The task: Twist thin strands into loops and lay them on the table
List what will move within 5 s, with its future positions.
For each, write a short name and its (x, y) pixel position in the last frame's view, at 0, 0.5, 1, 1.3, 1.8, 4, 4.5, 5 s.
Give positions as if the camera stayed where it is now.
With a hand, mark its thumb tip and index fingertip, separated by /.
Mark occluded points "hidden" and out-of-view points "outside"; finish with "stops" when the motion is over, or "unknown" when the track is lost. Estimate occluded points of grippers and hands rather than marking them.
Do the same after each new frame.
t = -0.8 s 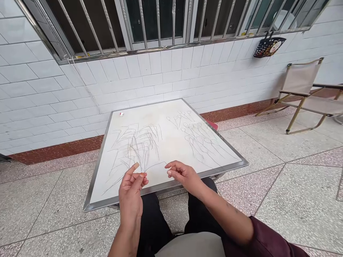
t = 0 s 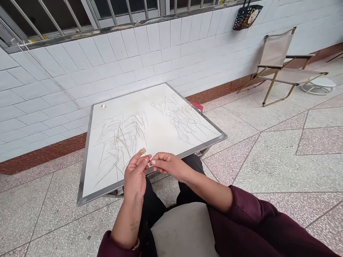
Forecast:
thin wire-like strand: (151, 161) (144, 163) (141, 165) (142, 165) (144, 167) (145, 118) stops
thin wire-like strand: hidden hidden hidden hidden hidden (153, 105) (153, 106) (148, 122)
left hand: (149, 157)/(144, 150) (134, 154)/(124, 147) (127, 156)/(118, 149) stops
right hand: (151, 162)/(153, 166) (152, 170)/(155, 174) (155, 169)/(152, 178) (153, 170)/(153, 176) (155, 175)/(156, 177) (148, 119)/(147, 122) (156, 110)/(157, 109) (153, 122)/(152, 125)

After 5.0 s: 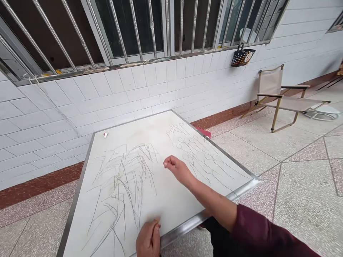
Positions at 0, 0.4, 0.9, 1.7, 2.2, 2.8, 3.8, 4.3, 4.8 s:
thin wire-like strand: (162, 164) (181, 238) outside outside outside outside outside outside outside
right hand: (167, 162)/(166, 166) (185, 236)/(188, 240) outside/(188, 254) outside outside outside outside outside outside

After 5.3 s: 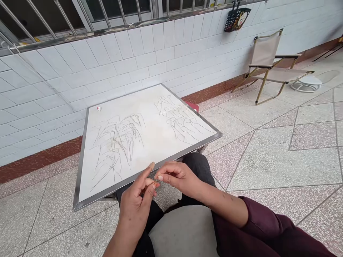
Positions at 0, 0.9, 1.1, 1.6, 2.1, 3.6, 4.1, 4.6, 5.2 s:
thin wire-like strand: (155, 180) (158, 174) (158, 171) (155, 172) (155, 172) (150, 173) stops
left hand: (154, 183)/(150, 164) (153, 178)/(152, 161) (154, 178)/(155, 161) (152, 174)/(151, 155) (154, 169)/(152, 155) (149, 168)/(147, 154) stops

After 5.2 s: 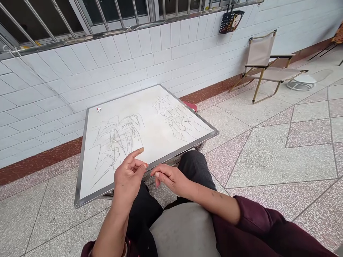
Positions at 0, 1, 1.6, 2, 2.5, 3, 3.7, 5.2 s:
thin wire-like strand: (150, 170) (150, 172) (147, 174) (149, 171) (146, 166) (145, 156) (150, 168) (149, 166)
left hand: (148, 163)/(143, 150) (146, 164)/(143, 153) (139, 163)/(135, 152) (125, 162)/(119, 150) (139, 161)/(131, 149) (116, 164)/(117, 156) (147, 166)/(142, 157) (146, 164)/(138, 157)
right hand: (156, 174)/(152, 177) (152, 175)/(152, 183) (157, 179)/(153, 186) (170, 182)/(169, 189) (151, 169)/(149, 171) (156, 165)/(153, 168) (153, 172)/(149, 174) (154, 170)/(151, 174)

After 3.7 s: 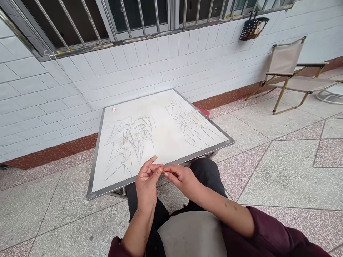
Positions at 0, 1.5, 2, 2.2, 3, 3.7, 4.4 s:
thin wire-like strand: (163, 170) (162, 168) (164, 170) (164, 170) (167, 153) (170, 148) (165, 156)
left hand: (161, 167)/(156, 158) (160, 165)/(152, 157) (160, 167)/(153, 158) (161, 167)/(153, 157) (178, 176)/(171, 162) (152, 170)/(147, 162) (151, 166)/(147, 157)
right hand: (166, 174)/(162, 176) (167, 172)/(164, 176) (167, 173)/(163, 178) (166, 173)/(165, 178) (171, 154)/(171, 158) (171, 146)/(171, 150) (165, 154)/(167, 158)

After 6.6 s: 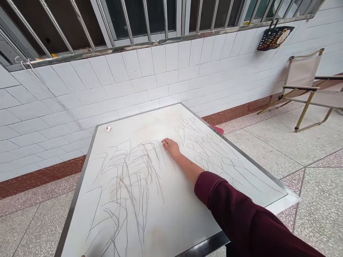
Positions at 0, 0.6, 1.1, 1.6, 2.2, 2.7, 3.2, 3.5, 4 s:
thin wire-like strand: (167, 148) (172, 156) stops
thin wire-like strand: hidden (235, 199) (232, 200) (243, 215) outside outside outside outside hidden
right hand: (165, 142)/(162, 144) (175, 203)/(169, 202) (231, 200)/(229, 201) (243, 209)/(242, 212) outside/(224, 246) outside outside outside outside

